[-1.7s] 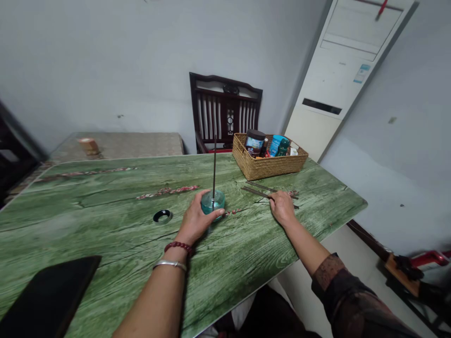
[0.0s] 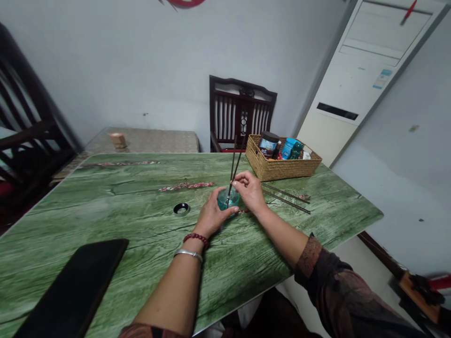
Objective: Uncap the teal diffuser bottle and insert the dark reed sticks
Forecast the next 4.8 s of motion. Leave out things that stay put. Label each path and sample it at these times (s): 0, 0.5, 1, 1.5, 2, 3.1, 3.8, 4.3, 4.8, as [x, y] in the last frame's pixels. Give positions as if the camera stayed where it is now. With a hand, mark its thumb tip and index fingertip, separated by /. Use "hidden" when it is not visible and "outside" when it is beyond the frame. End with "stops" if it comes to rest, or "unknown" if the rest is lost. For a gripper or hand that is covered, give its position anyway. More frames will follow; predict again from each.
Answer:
dark reed stick: [236, 169] [248, 166] stops
dark reed stick: hidden hidden hidden hidden [274, 154] [217, 173] stops
dark reed stick: hidden hidden hidden hidden hidden hidden [277, 192] [271, 147] [235, 163]
right hand: [234, 180]/[236, 179] [281, 201]/[277, 198] [280, 201]/[277, 199] [280, 201]/[278, 201] [268, 159]/[270, 159] [284, 197]/[281, 194] [280, 194]/[278, 196] [265, 152]/[265, 154] [233, 171]/[234, 172]

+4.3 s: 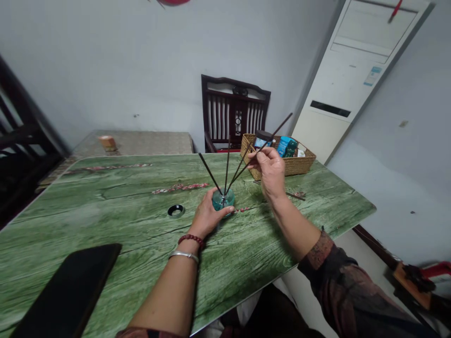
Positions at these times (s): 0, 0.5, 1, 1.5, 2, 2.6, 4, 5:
dark reed stick: [264, 146] [229, 163] [213, 172] stops
dark reed stick: hidden hidden hidden hidden [269, 175] [269, 156] [224, 166] [224, 166]
dark reed stick: hidden hidden hidden hidden hidden hidden [274, 188] [258, 156]
right hand: [258, 151]/[258, 153] [227, 171]/[229, 172] [284, 189]/[280, 185] [278, 195]/[277, 192] [275, 183]/[273, 184] [261, 164]/[265, 162] [285, 191]/[284, 187] [247, 167]/[251, 166]

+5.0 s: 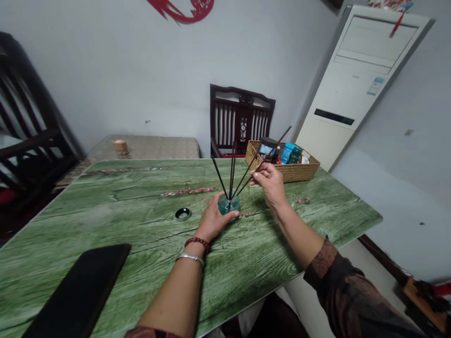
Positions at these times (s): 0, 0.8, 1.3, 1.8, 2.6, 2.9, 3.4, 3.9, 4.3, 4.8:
teal glass diffuser bottle: [229, 206] [227, 206] [222, 197] [217, 177] [230, 170] [230, 170] [220, 173] [227, 196] [233, 214] [234, 213]
dark reed stick: [220, 177] [220, 177] [211, 163] hidden hidden hidden hidden hidden hidden hidden
dark reed stick: [221, 177] [221, 177] [217, 160] hidden hidden hidden hidden hidden hidden hidden
dark reed stick: [232, 171] [232, 171] [232, 157] hidden hidden hidden hidden hidden hidden hidden
dark reed stick: [264, 161] [226, 173] [228, 163] hidden hidden hidden hidden hidden hidden hidden
bunch of dark reed sticks: hidden hidden hidden [210, 148] [225, 144] [225, 144] [217, 147] [227, 160] [235, 171] [258, 166]
left hand: [237, 212]/[227, 195] [236, 212]/[225, 195] [228, 199]/[218, 188] [222, 178]/[213, 166] [206, 184]/[192, 162] [213, 198]/[203, 181] [222, 173]/[204, 160] unknown
right hand: [253, 172]/[257, 171] [246, 196]/[244, 194] [247, 199]/[244, 201] [245, 200]/[242, 202] [265, 162]/[259, 142] [248, 190]/[244, 174] [243, 188]/[239, 183] [225, 195]/[235, 177] [223, 192]/[223, 191] [244, 167]/[240, 175]

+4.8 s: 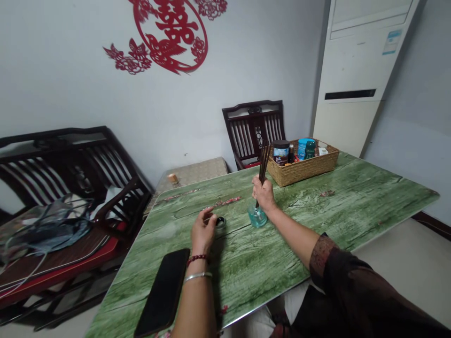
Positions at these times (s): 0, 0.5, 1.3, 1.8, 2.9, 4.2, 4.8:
teal glass diffuser bottle: [258, 216] [258, 216] [258, 216] [257, 212] [256, 212] [256, 214] [248, 214]
black and white ring cap: [220, 222] [224, 213] [255, 203] [254, 204] [255, 204] [254, 207] [244, 206]
bunch of dark reed sticks: [263, 172] [281, 189] [295, 196] [299, 198] stops
left hand: [217, 215]/[215, 209] [230, 211]/[230, 205] [261, 208]/[254, 200] [259, 207]/[253, 200] [257, 207]/[252, 193] [257, 209]/[248, 196] [241, 215]/[235, 203]
right hand: [253, 175]/[253, 182] [287, 195]/[289, 194] [295, 199]/[299, 195] [259, 225]/[255, 202] [253, 225]/[255, 205] [253, 227]/[254, 207] [243, 226]/[249, 207]

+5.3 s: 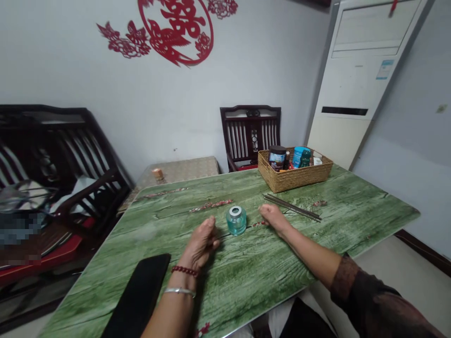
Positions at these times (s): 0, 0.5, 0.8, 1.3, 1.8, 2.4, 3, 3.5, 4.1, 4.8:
black and white ring cap: [235, 211] [235, 211] [235, 211] [235, 211] [235, 212] [235, 212] [235, 211] [235, 210] [235, 211] [226, 207]
left hand: [217, 218]/[211, 229] [225, 238]/[208, 253] [230, 241]/[211, 254] [227, 205]/[219, 198] [239, 214]/[237, 201] [223, 209]/[227, 197] [221, 208]/[226, 197] [222, 209]/[227, 198] [238, 218]/[228, 197] [231, 211]/[220, 200]
right hand: [255, 207]/[263, 216] [262, 220]/[274, 230] [258, 228]/[275, 235] [235, 230]/[242, 206] [230, 235]/[236, 214] stops

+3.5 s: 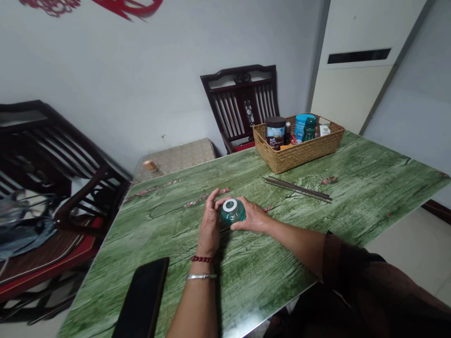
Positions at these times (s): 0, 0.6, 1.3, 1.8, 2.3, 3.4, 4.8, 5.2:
black and white ring cap: [230, 205] [230, 206] [218, 204] [200, 226] stops
left hand: [212, 207]/[219, 191] [234, 214]/[220, 190] [225, 208]/[210, 195] [214, 224]/[205, 222] [240, 222]/[225, 198] [253, 222]/[241, 200] stops
right hand: [230, 230]/[233, 203] [230, 230]/[232, 203] [231, 230]/[233, 203] [231, 231]/[233, 203] [267, 193]/[265, 190] [283, 187]/[280, 185] [298, 185]/[294, 183] [295, 189]/[292, 184]

